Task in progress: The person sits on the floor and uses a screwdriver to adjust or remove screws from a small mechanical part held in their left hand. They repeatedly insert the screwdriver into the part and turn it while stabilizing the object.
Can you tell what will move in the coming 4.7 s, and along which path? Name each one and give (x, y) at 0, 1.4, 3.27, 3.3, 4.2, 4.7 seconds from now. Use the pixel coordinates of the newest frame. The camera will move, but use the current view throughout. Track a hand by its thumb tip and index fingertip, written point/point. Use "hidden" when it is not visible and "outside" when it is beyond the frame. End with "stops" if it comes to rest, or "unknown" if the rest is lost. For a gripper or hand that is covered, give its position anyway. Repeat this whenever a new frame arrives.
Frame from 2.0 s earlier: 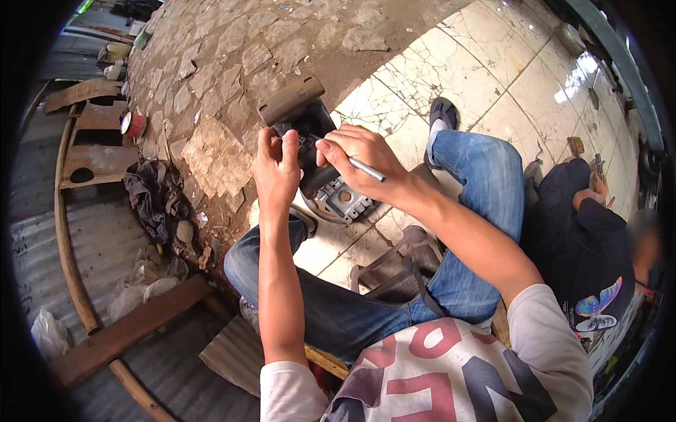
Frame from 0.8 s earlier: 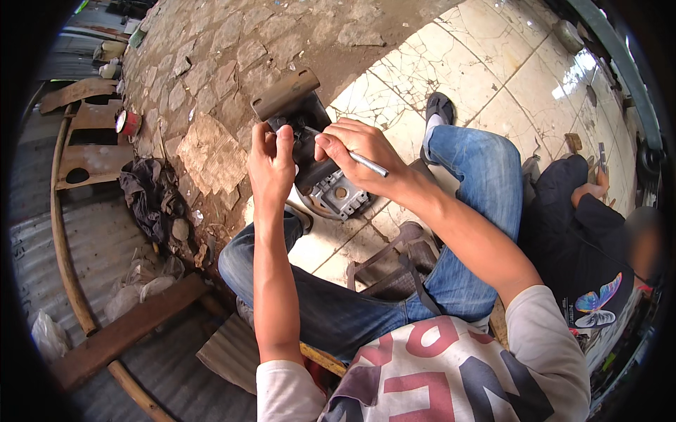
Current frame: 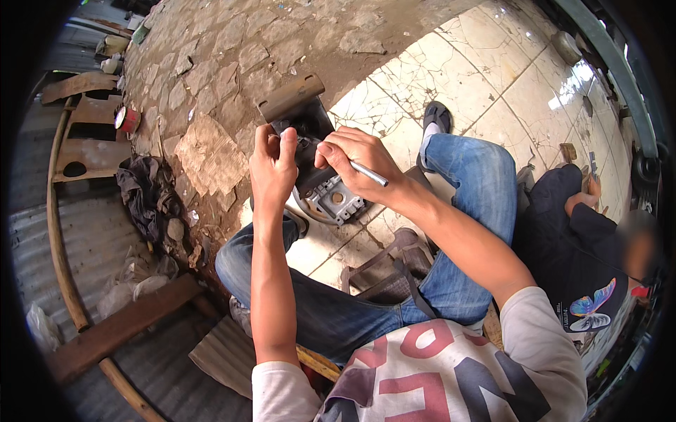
silver-handled brush tool: (346, 161) (333, 155) (335, 159) (335, 159) (338, 162) (339, 164)
left hand: (290, 127)/(281, 132) (283, 127)/(278, 132) (284, 130)/(270, 127) (283, 131)/(268, 126) (270, 133)/(274, 124) (273, 129)/(277, 122)

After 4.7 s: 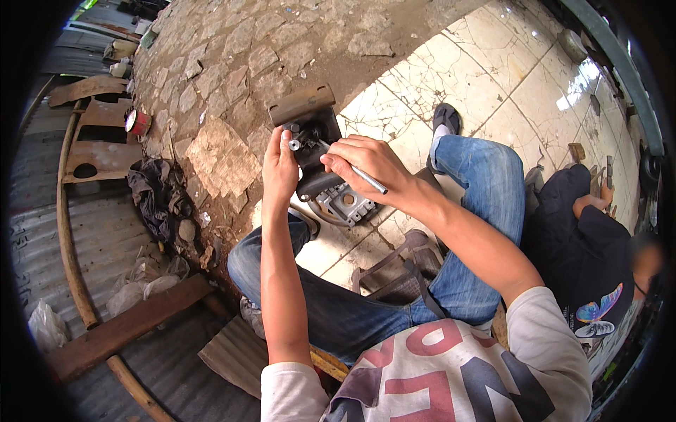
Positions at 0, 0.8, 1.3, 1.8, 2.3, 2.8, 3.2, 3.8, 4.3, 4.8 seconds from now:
dark metal gear shifter bracket: (312, 140) (322, 144) (342, 141) (350, 140) (349, 134) (353, 137) (350, 134) (348, 137) (327, 142) (324, 151)
silver-handled brush tool: (350, 166) (386, 149) (386, 131) (381, 143) (364, 153) (359, 145) (362, 142) (367, 134) (361, 146) (360, 150)
left hand: (285, 131)/(289, 124) (291, 130)/(300, 124) (310, 129)/(321, 124) (320, 126)/(327, 122) (317, 126)/(324, 123) (322, 125)/(332, 122) (319, 126)/(330, 124) (317, 125)/(325, 120) (296, 132)/(309, 132) (300, 136)/(313, 135)
right hand: (327, 161)/(335, 165) (365, 126)/(360, 149) (380, 132)/(373, 117) (364, 145)/(367, 137) (344, 160)/(356, 148) (342, 151)/(354, 145) (340, 147)/(351, 142) (339, 135)/(352, 134) (335, 143)/(346, 142) (344, 154)/(353, 150)

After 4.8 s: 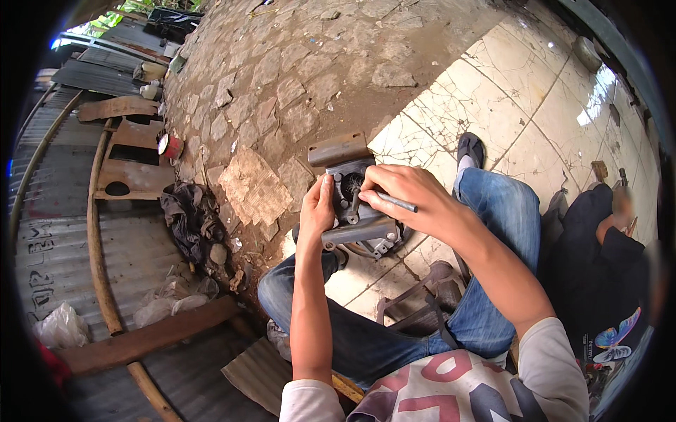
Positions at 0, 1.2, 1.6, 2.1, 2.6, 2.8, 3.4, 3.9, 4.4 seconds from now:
dark metal gear shifter bracket: (350, 190) (347, 186) (343, 186) (338, 191) (344, 189) (345, 185) (342, 178) stops
silver-handled brush tool: (380, 196) (386, 184) (376, 188) (374, 184) (382, 176) (383, 174) (379, 178) (372, 186) (380, 184)
left hand: (326, 177)/(339, 174) (320, 172)/(335, 174) (311, 170)/(339, 177) (331, 205)/(328, 171) (344, 207)/(331, 167) (347, 200)/(328, 166) (342, 186)/(327, 162) (337, 180)/(326, 164) (337, 176)/(326, 162)
right hand: (364, 201)/(374, 195) (367, 190)/(372, 187) (358, 189)/(365, 184) (355, 189)/(360, 185) (362, 181)/(364, 176) (364, 180)/(365, 175) (359, 181)/(361, 171) (356, 187)/(358, 179) (361, 182)/(369, 183)

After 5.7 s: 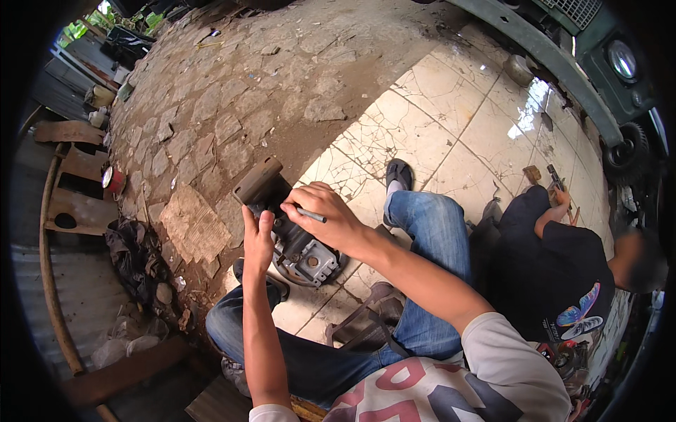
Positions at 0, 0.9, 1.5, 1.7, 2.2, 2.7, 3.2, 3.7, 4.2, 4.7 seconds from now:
dark metal gear shifter bracket: (275, 207) (291, 221) (293, 219) (294, 222) (292, 239) (294, 200) (298, 198) (302, 201) (298, 198) (280, 199)
silver-handled brush tool: (299, 211) (317, 208) (338, 205) (359, 165) (314, 206) (333, 179) (340, 178) (345, 177) (340, 172) (313, 218)
left hand: (265, 207)/(254, 196) (257, 205)/(264, 198) (262, 202)/(267, 197) (261, 201)/(267, 199) (276, 201)/(284, 214) (235, 210)/(272, 194) (270, 197)/(301, 191) (270, 193)/(297, 200) (282, 196)/(265, 191) (257, 199)/(250, 195)
right hand: (286, 210)/(292, 208) (294, 204)/(303, 207) (310, 192)/(317, 206) (381, 144)/(333, 159) (290, 217)/(278, 184) (307, 172)/(314, 144) (314, 168)/(324, 141) (320, 168)/(330, 145) (315, 164)/(324, 132) (297, 213)/(295, 202)

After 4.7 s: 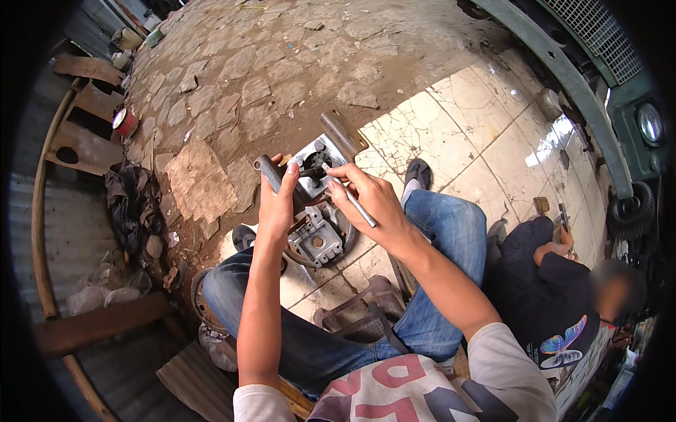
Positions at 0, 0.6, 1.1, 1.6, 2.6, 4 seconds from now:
dark metal gear shifter bracket: (313, 169) (297, 166) (297, 167) (296, 165) (298, 163) (302, 172)
left hand: (291, 163)/(280, 159) (269, 167)/(270, 163) (265, 165)/(271, 164) (266, 164)/(267, 163) (268, 166)/(272, 162) (278, 168)/(281, 168)
right hand: (334, 185)/(333, 174) (325, 182)/(322, 178) (321, 185)/(319, 186) (319, 185)/(316, 183) (325, 175)/(321, 169) (327, 182)/(326, 182)

